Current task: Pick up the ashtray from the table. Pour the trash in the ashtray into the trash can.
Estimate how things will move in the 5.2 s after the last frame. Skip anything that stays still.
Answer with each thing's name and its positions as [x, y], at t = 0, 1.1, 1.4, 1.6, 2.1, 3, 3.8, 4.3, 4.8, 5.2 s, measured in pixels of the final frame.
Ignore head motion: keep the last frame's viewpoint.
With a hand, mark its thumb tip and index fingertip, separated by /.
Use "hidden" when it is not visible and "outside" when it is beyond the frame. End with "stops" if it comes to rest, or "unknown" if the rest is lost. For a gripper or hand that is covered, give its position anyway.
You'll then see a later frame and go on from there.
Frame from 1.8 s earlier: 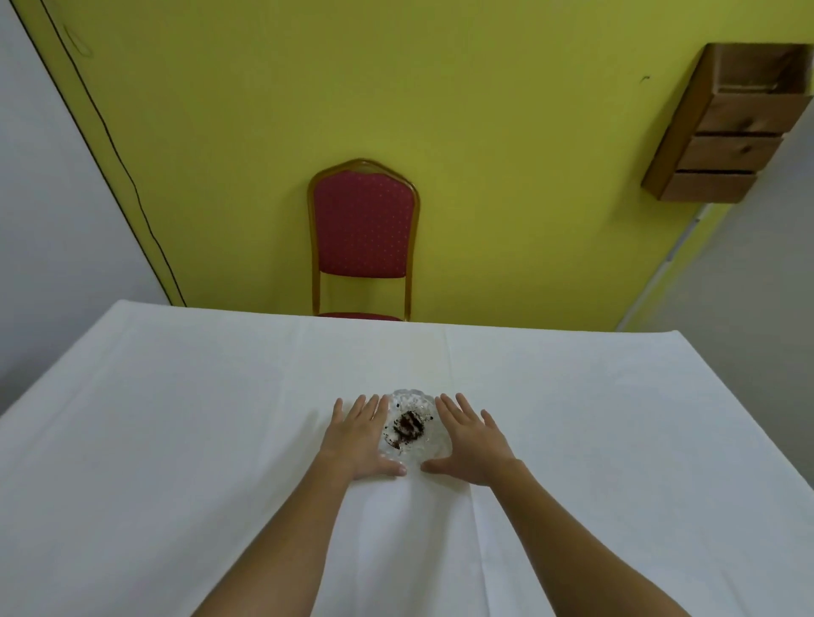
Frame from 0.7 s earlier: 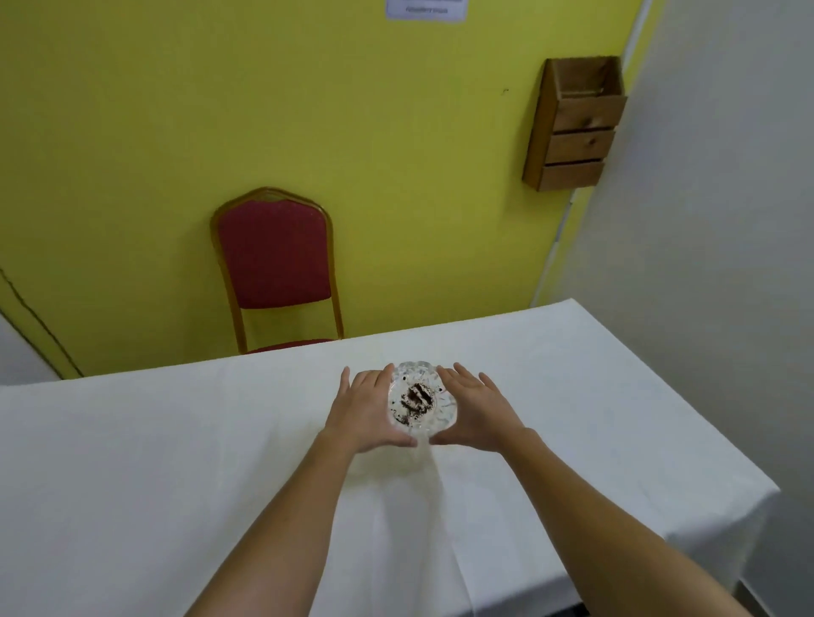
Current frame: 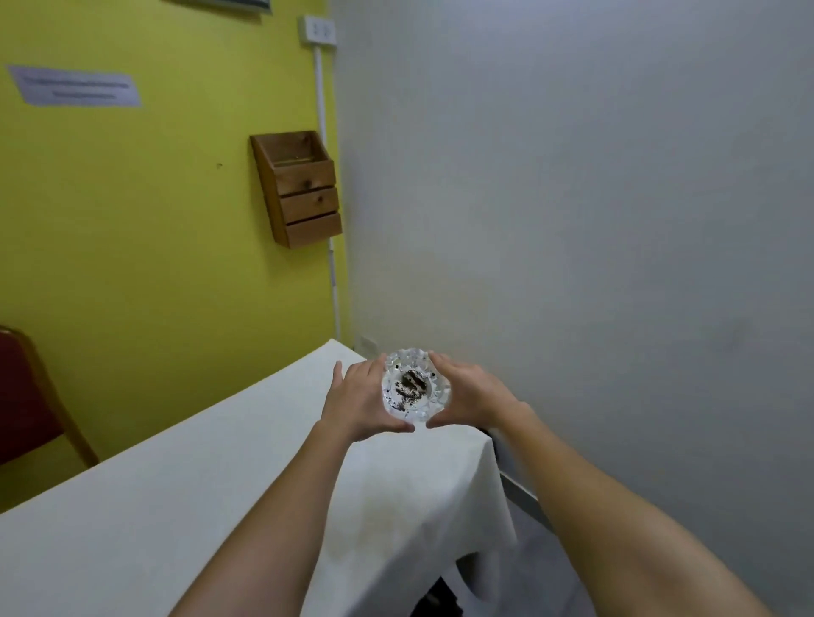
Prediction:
clear glass ashtray: [415, 385] [527, 362] [523, 363] [518, 372] [493, 417] [476, 440] [480, 440] [483, 455] [483, 447] [484, 447]
dark ash and scraps: [411, 385] [525, 365] [519, 367] [515, 376] [493, 419] [477, 441] [481, 440] hidden hidden hidden
left hand: [416, 424]/[382, 349] [533, 386]/[501, 347] [535, 383]/[498, 354] [530, 392]/[488, 367] [486, 454]/[453, 438] [477, 469]/[435, 458] [477, 473]/[439, 457] [480, 469]/[442, 456] stops
right hand: [427, 422]/[431, 347] [538, 372]/[530, 359] [528, 376]/[520, 361] [515, 372]/[511, 368] [492, 416]/[491, 407] [481, 439]/[475, 425] [487, 443]/[476, 428] [487, 450]/[476, 452] stops

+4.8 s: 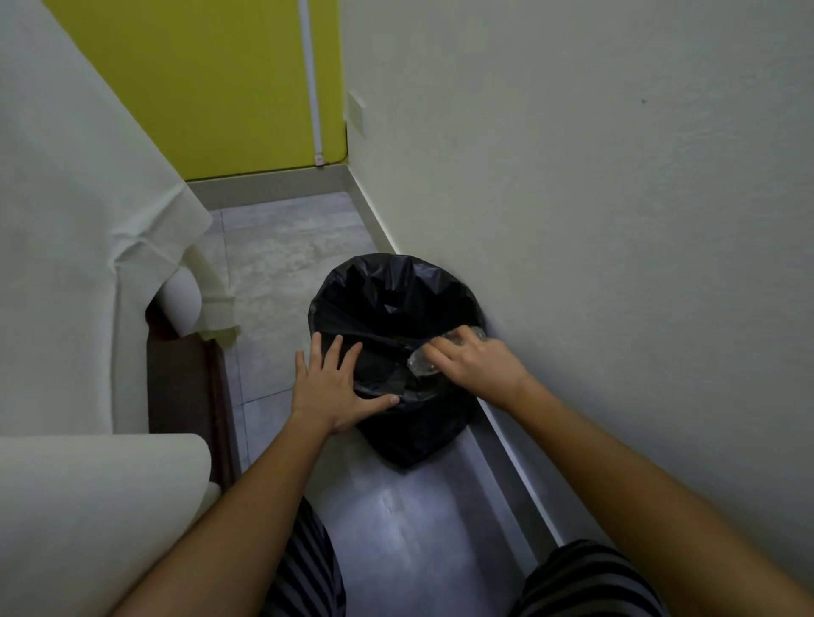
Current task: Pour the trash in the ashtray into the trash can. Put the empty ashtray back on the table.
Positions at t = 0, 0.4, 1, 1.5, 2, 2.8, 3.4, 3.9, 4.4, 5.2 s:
clear glass ashtray: [439, 354] [440, 356] [429, 375] [411, 384] [422, 404] [414, 348] [427, 315] outside hidden hidden
trash can with black liner: [398, 356] [398, 356] [392, 375] [364, 379] [363, 381] [367, 380] [335, 266] [335, 266] [335, 266] hidden
left hand: [396, 395]/[356, 338] [398, 392]/[360, 335] [334, 376]/[302, 333] [282, 363]/[298, 318] [281, 365]/[304, 322] [292, 374]/[299, 332] [442, 359]/[382, 293] outside unknown
right hand: [449, 352]/[438, 352] [444, 355]/[432, 355] [438, 367]/[426, 369] [423, 377]/[408, 378] [424, 403]/[412, 405] [429, 345]/[420, 325] [437, 304]/[436, 272] outside unknown

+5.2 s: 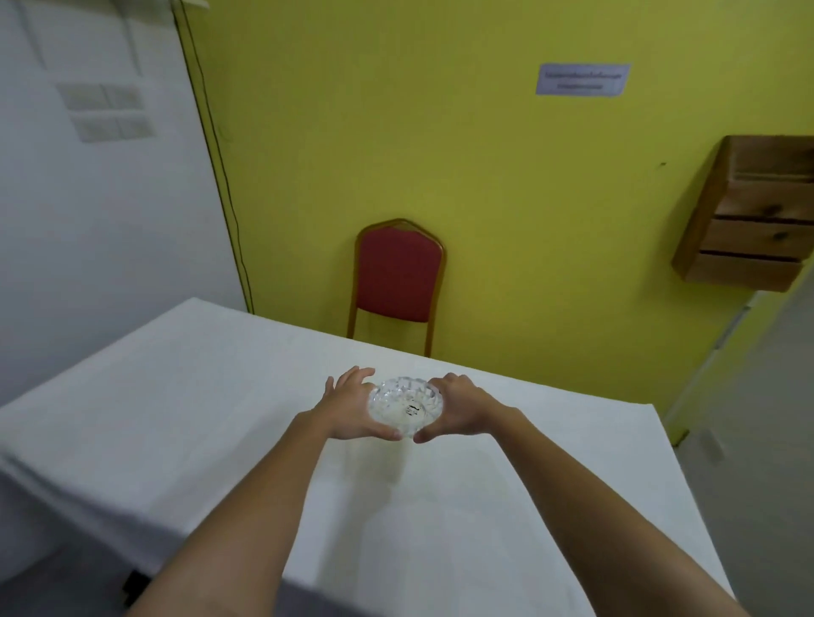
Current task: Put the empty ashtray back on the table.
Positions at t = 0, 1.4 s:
clear glass ashtray: [406, 406] [336, 413]
left hand: [402, 437]/[379, 391] [320, 432]/[323, 381]
right hand: [412, 441]/[425, 399] [330, 442]/[370, 393]

